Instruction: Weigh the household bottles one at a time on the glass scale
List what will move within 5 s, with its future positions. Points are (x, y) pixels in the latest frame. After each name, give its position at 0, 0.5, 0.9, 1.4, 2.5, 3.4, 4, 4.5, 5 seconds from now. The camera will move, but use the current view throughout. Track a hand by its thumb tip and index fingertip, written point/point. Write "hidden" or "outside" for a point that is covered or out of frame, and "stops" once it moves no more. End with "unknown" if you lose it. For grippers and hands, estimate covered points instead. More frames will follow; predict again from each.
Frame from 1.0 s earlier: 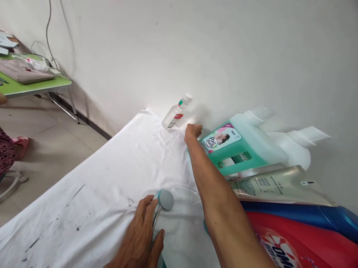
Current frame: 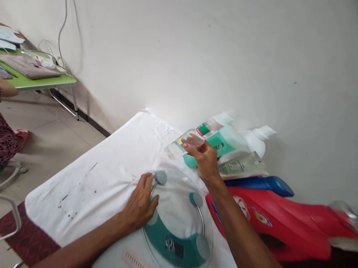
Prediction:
small clear bottle with white cap: (193, 138) (209, 203) (204, 197) (204, 197) (204, 197) (225, 209) (250, 190) (221, 167) (241, 176)
right hand: (184, 144)/(189, 139) (197, 216)/(203, 202) (220, 237)/(221, 215) (226, 244)/(219, 226) (223, 241)/(217, 226) (217, 200)/(226, 200) (236, 180)/(249, 183) (219, 159)/(222, 162) (273, 230)/(336, 243)

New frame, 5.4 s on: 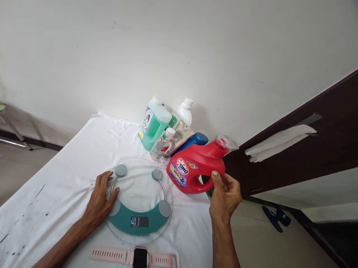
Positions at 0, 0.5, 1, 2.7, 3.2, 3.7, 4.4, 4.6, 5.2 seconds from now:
red OMO detergent bottle: (197, 167) (205, 174) (206, 182) (179, 163) (168, 168) (152, 142) (116, 106) stops
left hand: (117, 186)/(114, 173) (115, 187)/(114, 174) (115, 189)/(113, 175) (117, 188)/(116, 173) (117, 189)/(114, 173) (117, 193)/(110, 175) (122, 199)/(123, 178) (119, 193)/(119, 176) (115, 187)/(114, 173)
right hand: (213, 171)/(220, 173) (210, 175)/(213, 184) (219, 195)/(222, 215) (183, 188)/(179, 191) (187, 186)/(176, 177) (153, 140)/(161, 155) (118, 98)/(120, 106) (119, 97)/(124, 104) (159, 148)/(176, 140)

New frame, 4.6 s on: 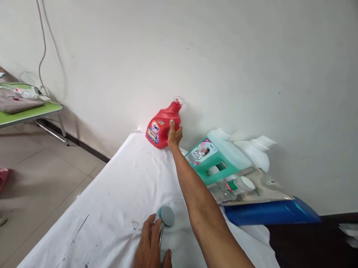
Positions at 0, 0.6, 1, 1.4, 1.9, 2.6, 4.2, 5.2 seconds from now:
small clear bottle with white cap: (228, 189) (228, 189) (229, 196) (267, 236) (230, 251) (219, 229) (183, 140) (186, 142)
green Paodudu detergent jug: (215, 157) (215, 157) (215, 157) (215, 157) (215, 157) (215, 157) (215, 157) (213, 166)
left hand: (160, 249)/(161, 220) (165, 250)/(164, 225) (169, 253)/(166, 227) (169, 255)/(166, 227) (169, 255)/(166, 228) (170, 254)/(165, 226) (162, 250)/(160, 222) (164, 250)/(163, 225)
right hand: (174, 119)/(174, 125) (247, 218)/(274, 212) (229, 192)/(234, 185) (251, 232)/(258, 217) outside/(228, 235) outside (178, 137)/(186, 136) (227, 175)/(238, 175)

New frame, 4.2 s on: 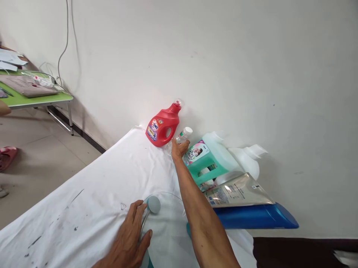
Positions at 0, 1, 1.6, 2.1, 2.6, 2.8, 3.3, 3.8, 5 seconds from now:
green Paodudu detergent jug: (210, 160) (204, 164) (209, 172) (244, 240) (253, 258) (253, 258) (253, 258) (253, 258) (194, 162)
right hand: (175, 136)/(182, 136) (212, 171)/(224, 174) (222, 161)/(223, 176) outside outside outside outside outside (222, 157)/(222, 176)

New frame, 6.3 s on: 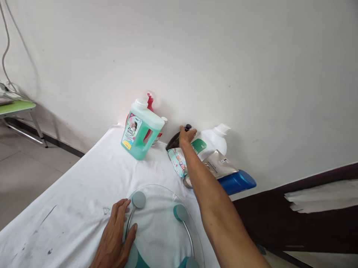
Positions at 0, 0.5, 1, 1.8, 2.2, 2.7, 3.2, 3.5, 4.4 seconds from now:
dark olive pump bottle: (177, 138) (174, 140) (178, 192) (182, 219) (188, 220) (188, 220) (188, 220) (188, 220) (191, 181)
right hand: (183, 124)/(189, 125) (177, 126)/(180, 128) (190, 170)/(188, 167) (211, 237)/(206, 210) (209, 242)/(201, 229) (207, 241)/(199, 229) (210, 241)/(200, 229) (209, 246)/(208, 223) (174, 182)/(179, 173)

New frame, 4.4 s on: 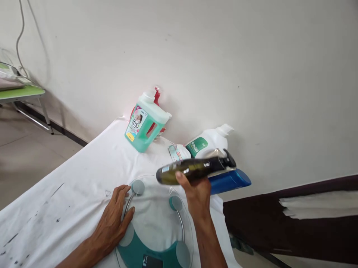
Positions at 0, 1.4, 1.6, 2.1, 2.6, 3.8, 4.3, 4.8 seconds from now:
dark olive pump bottle: (190, 170) (161, 133) stops
colorful wet wipes pack: (179, 153) (178, 156) (175, 157) (172, 170) (166, 216) (166, 216) (167, 216) (166, 179)
right hand: (174, 170)/(179, 164) (173, 153)/(184, 147) (173, 154)/(182, 149) (170, 176)/(179, 161) (189, 231)/(193, 203) (199, 230)/(197, 227) (171, 241)/(188, 207) (161, 187)/(176, 180)

